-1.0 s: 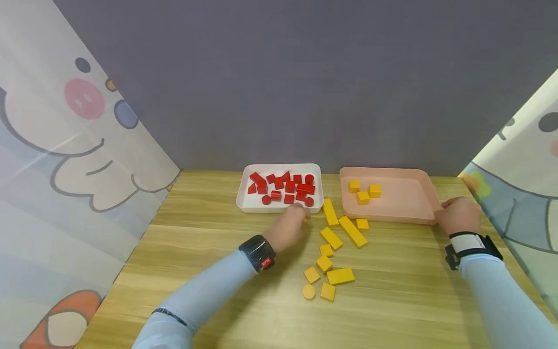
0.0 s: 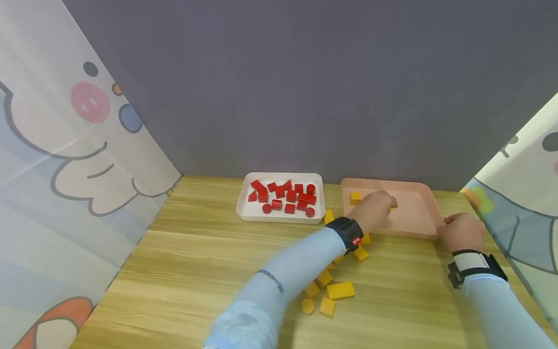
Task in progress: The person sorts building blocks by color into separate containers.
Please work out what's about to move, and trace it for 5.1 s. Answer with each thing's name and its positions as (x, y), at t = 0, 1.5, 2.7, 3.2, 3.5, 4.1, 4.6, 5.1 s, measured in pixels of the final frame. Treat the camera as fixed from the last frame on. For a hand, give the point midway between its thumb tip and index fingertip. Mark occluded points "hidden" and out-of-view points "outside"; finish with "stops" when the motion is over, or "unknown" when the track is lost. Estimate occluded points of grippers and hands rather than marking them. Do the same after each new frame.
long yellow bar block: (330, 219) (330, 219) (330, 219) (333, 234) (334, 234) (338, 231) (341, 227) (371, 191)
left hand: (398, 211) (401, 215) (330, 233) (334, 228) (334, 228) (334, 232) (340, 228) (374, 191)

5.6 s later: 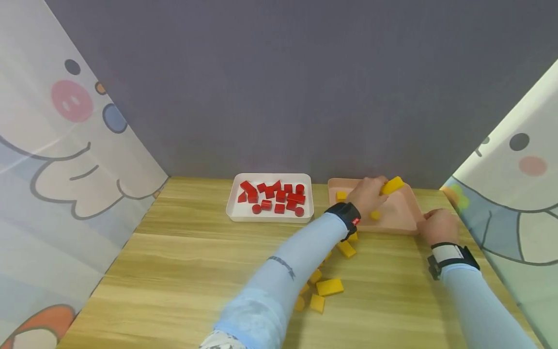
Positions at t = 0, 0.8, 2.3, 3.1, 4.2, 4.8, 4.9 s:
long yellow bar block: (391, 187) (388, 203) (383, 204) stops
yellow cube block: (315, 276) (315, 276) (315, 276) (317, 272) hidden (363, 208) (368, 209)
left hand: (393, 191) (389, 207) (334, 218) (320, 289) (332, 233) (372, 211) (376, 213)

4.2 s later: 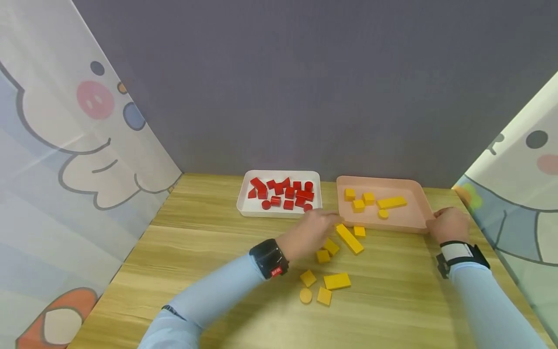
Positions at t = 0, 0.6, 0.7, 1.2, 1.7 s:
left hand: (340, 229) (381, 208) stops

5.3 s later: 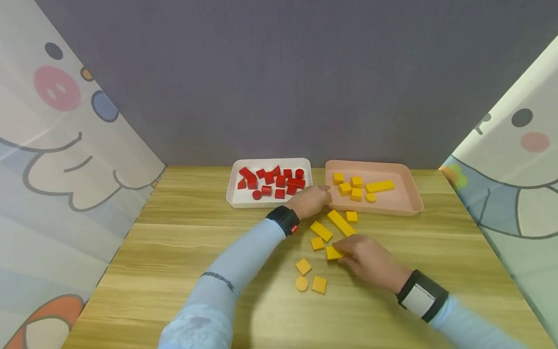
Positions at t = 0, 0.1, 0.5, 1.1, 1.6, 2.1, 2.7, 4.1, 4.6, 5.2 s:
yellow rectangular block: (337, 252) (343, 235) (387, 168) (371, 173) stops
flat yellow square block: (320, 284) (320, 284) (320, 284) (320, 284) (320, 284) (320, 284) (320, 284) (321, 280) (337, 236) (385, 181)
right hand: (339, 257) (346, 239) (391, 172) (379, 177) (375, 177) (375, 174) (327, 247) (316, 286) (334, 239) (387, 182)

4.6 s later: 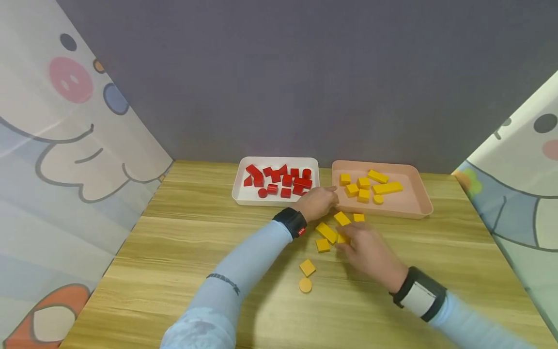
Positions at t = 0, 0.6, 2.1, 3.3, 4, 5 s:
flat yellow square block: (342, 239) (396, 185) (393, 193) (396, 197) stops
flat yellow square block: (308, 268) (308, 268) (308, 268) (308, 268) (305, 269) (356, 221)
right hand: (338, 242) (398, 185) (387, 187) (309, 274) (309, 281) (355, 217)

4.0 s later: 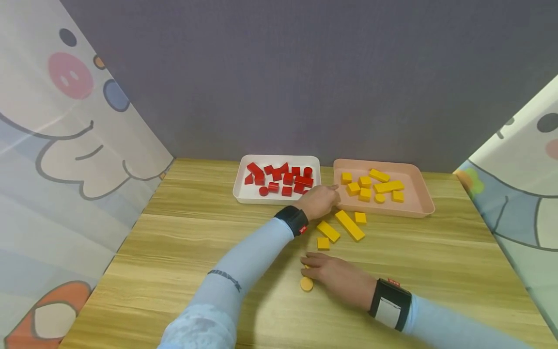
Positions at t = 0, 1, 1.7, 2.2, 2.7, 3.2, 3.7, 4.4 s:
flat yellow square block: (307, 268) (358, 220) (416, 187) (413, 189) (411, 190) stops
right hand: (310, 280) (357, 216) (417, 189) (414, 191) (413, 193) (412, 192) (383, 195) (307, 283)

